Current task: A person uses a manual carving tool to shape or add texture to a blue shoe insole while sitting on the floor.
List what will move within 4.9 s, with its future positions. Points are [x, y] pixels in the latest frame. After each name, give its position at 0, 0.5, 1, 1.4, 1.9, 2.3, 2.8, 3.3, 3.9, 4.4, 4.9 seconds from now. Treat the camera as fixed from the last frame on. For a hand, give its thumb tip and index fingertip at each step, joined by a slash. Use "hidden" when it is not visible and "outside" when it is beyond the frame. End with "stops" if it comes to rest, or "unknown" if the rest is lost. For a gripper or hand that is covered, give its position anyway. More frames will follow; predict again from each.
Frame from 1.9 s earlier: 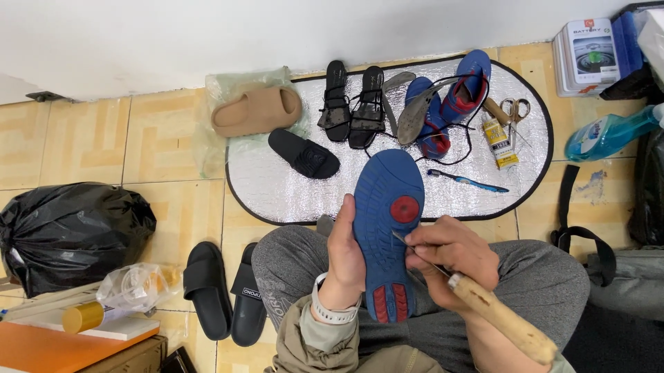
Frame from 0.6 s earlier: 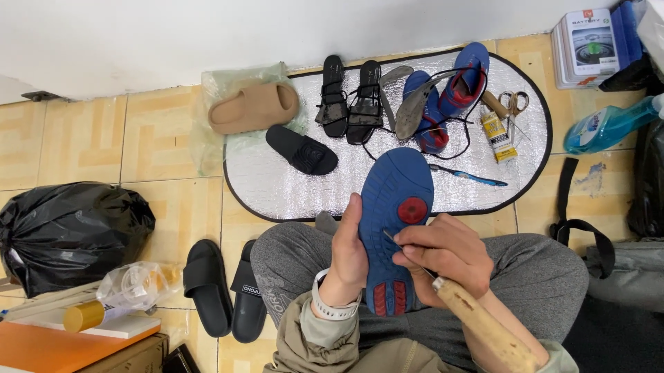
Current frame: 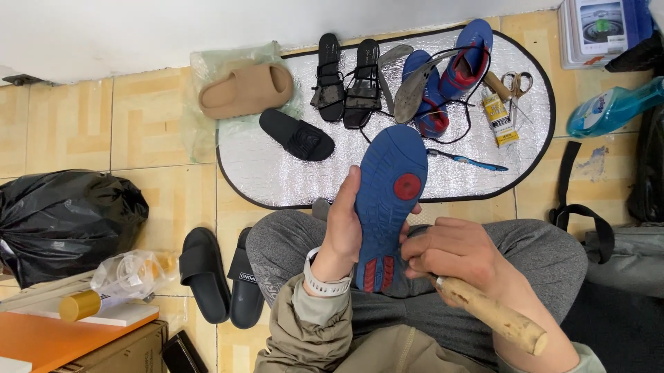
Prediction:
wooden-handled carving tool: [467, 296] [476, 279] [482, 266] [484, 266] [492, 256] [457, 272] [461, 277] [493, 261] [449, 280] [456, 286] [467, 301]
left hand: [350, 167]/[403, 173] [341, 186]/[397, 183] [339, 200]/[397, 188] [339, 211]/[395, 191] [348, 228]/[399, 196] [362, 222]/[408, 203] [364, 223]/[411, 198] [364, 232]/[412, 213] [371, 223]/[409, 205] [355, 203]/[405, 192] [356, 189]/[405, 185]
right hand: [407, 271]/[416, 272] [414, 227]/[436, 235] [426, 210]/[445, 222] [428, 208]/[446, 219] [433, 204]/[445, 216] [413, 217]/[429, 226] [415, 220]/[432, 230] [433, 209]/[450, 217] [410, 223]/[429, 230] [397, 244]/[416, 252] [408, 264]/[423, 271]

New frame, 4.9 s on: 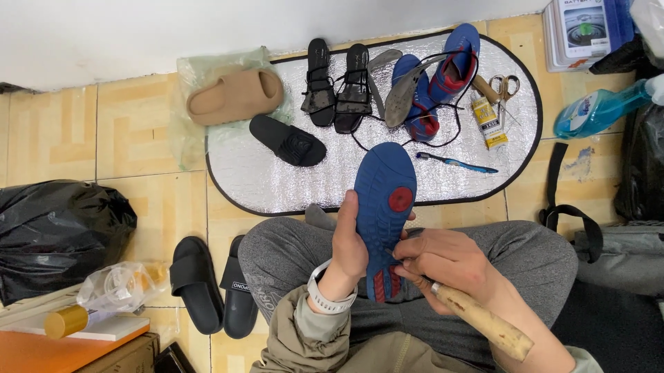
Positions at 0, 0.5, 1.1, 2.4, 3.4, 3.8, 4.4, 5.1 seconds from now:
blue shoe insole with red patches: [383, 218] [376, 212] [375, 218] [384, 225] [381, 220] [388, 219] [383, 217] [375, 256]
wooden-handled carving tool: [459, 301] [477, 318] [486, 276] [481, 279] [447, 299] [460, 310] [507, 308] [520, 220]
left hand: [347, 193]/[395, 187] [339, 189]/[389, 183] [338, 222]/[389, 196] [354, 242]/[403, 216] [346, 205]/[395, 198] [353, 195]/[401, 197] [346, 194]/[401, 191] [346, 223]/[402, 217]
right hand: [400, 266]/[415, 273] [422, 294]/[435, 295] [425, 221]/[447, 232] [427, 224]/[446, 237] [396, 263]/[408, 270] [411, 272]/[423, 281] [431, 287]/[449, 288] [425, 216]/[436, 208]

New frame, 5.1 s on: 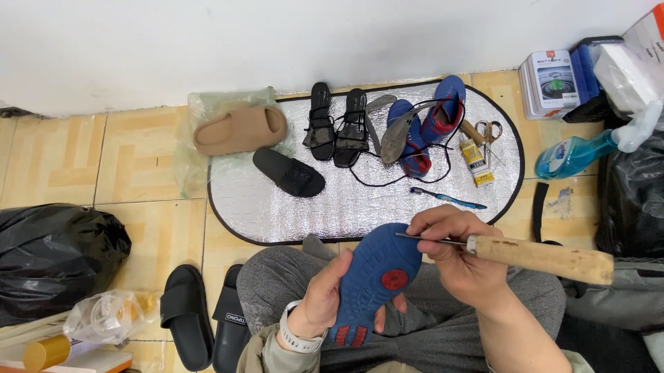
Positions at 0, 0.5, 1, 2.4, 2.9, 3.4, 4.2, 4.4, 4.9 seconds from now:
blue shoe insole with red patches: [373, 282] [378, 285] [379, 287] [393, 298] [386, 292] stops
wooden-handled carving tool: [503, 251] [498, 255] [507, 264] [485, 289] [486, 298] [488, 308] [510, 276] [504, 276] [492, 290]
left hand: [347, 250]/[398, 246] [357, 261]/[392, 232] [356, 260]/[393, 238] [392, 282]/[405, 243] [386, 275]/[398, 237] [389, 280]/[404, 243] [389, 283]/[404, 244] [389, 284]/[406, 244] [389, 279]/[404, 241]
right hand: [420, 245]/[431, 238] [417, 246]/[431, 241] [427, 254]/[439, 252] [413, 257]/[429, 259] [422, 276]/[429, 272] [443, 294]/[443, 290] [435, 264]/[451, 260] [428, 263]/[446, 261] [418, 262]/[433, 263]

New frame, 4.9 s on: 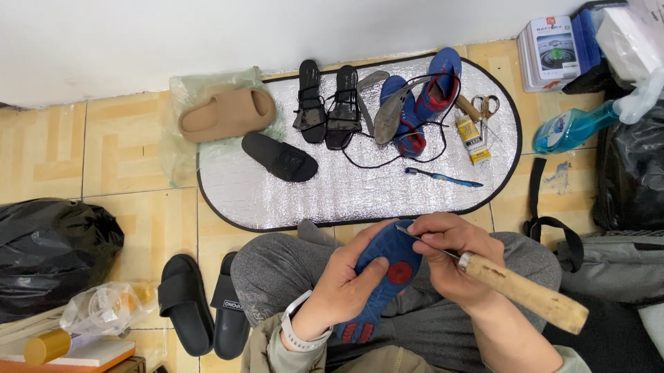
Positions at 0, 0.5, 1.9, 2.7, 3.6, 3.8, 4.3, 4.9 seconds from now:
blue shoe insole with red patches: [384, 278] [371, 271] [389, 237] [386, 230] [388, 237] [389, 241] [396, 288] [394, 283]
wooden-handled carving tool: [490, 273] [482, 278] [475, 293] [434, 302] [441, 307] [443, 320] outside outside
left hand: [383, 264]/[398, 224] [370, 256]/[383, 214] [381, 247]/[368, 221] [384, 251]/[382, 215] [385, 256]/[384, 221] [385, 260]/[386, 228] [389, 309]/[389, 269] [388, 304]/[388, 263]
right hand: [412, 246]/[428, 246] [422, 267]/[430, 266] [424, 239]/[441, 250] [414, 242]/[432, 254] [425, 244]/[445, 255] [427, 251]/[448, 263] [432, 296]/[452, 316] [423, 298]/[444, 317]

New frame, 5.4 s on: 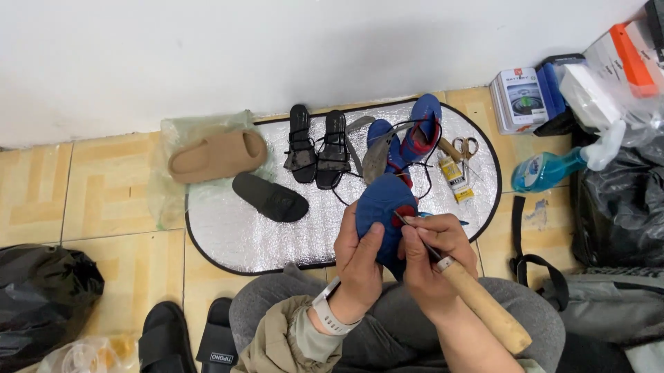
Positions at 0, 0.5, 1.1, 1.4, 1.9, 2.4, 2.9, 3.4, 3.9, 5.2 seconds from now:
blue shoe insole with red patches: [386, 218] [366, 167] [370, 201] [372, 203] [355, 187] [352, 188] [364, 197] [365, 204] stops
wooden-handled carving tool: [460, 278] [410, 221] [426, 210] [418, 228] [415, 244] [456, 225] [439, 242] [436, 245] [416, 252] [409, 258]
left hand: [375, 231]/[378, 199] [347, 171]/[360, 150] [351, 172]/[361, 158] [352, 172]/[361, 159] [331, 167]/[346, 152] [330, 171]/[348, 153] [338, 194]/[352, 173] [339, 211]/[351, 186] [342, 213]/[353, 185] [344, 215]/[355, 188]
right hand: [405, 235]/[421, 241] [375, 189]/[388, 193] [374, 189]/[378, 184] [374, 203]/[373, 208] [378, 233]/[387, 230] [399, 216]/[412, 213] [396, 209]/[410, 208] [398, 209]/[411, 212] [382, 215]/[396, 219] [389, 208]/[402, 216]

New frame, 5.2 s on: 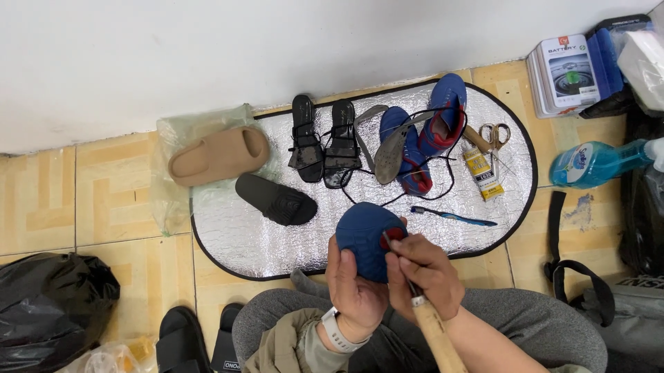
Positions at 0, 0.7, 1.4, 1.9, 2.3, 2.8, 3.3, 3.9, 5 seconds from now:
blue shoe insole with red patches: [369, 239] [381, 241] [397, 234] [395, 234] [392, 231] [392, 232] [391, 228] [396, 228] [398, 220]
wooden-handled carving tool: [425, 313] [457, 283] [465, 295] [466, 291] [462, 291] [442, 302] [444, 295] [456, 297] [431, 306]
left hand: [347, 256]/[360, 221] [373, 247]/[376, 213] [389, 246]/[400, 221] [394, 248]/[404, 222] [399, 254]/[408, 227] [401, 253]/[410, 224] [401, 251]/[408, 222] [402, 251]/[408, 221] [405, 240]/[409, 207]
right hand: [401, 246]/[417, 259] [404, 242]/[418, 249] [412, 249]/[430, 253] [411, 248]/[428, 252] [407, 247]/[425, 250] [400, 253]/[417, 259] [400, 248]/[418, 254] [408, 250]/[426, 254] [386, 261]/[400, 269]

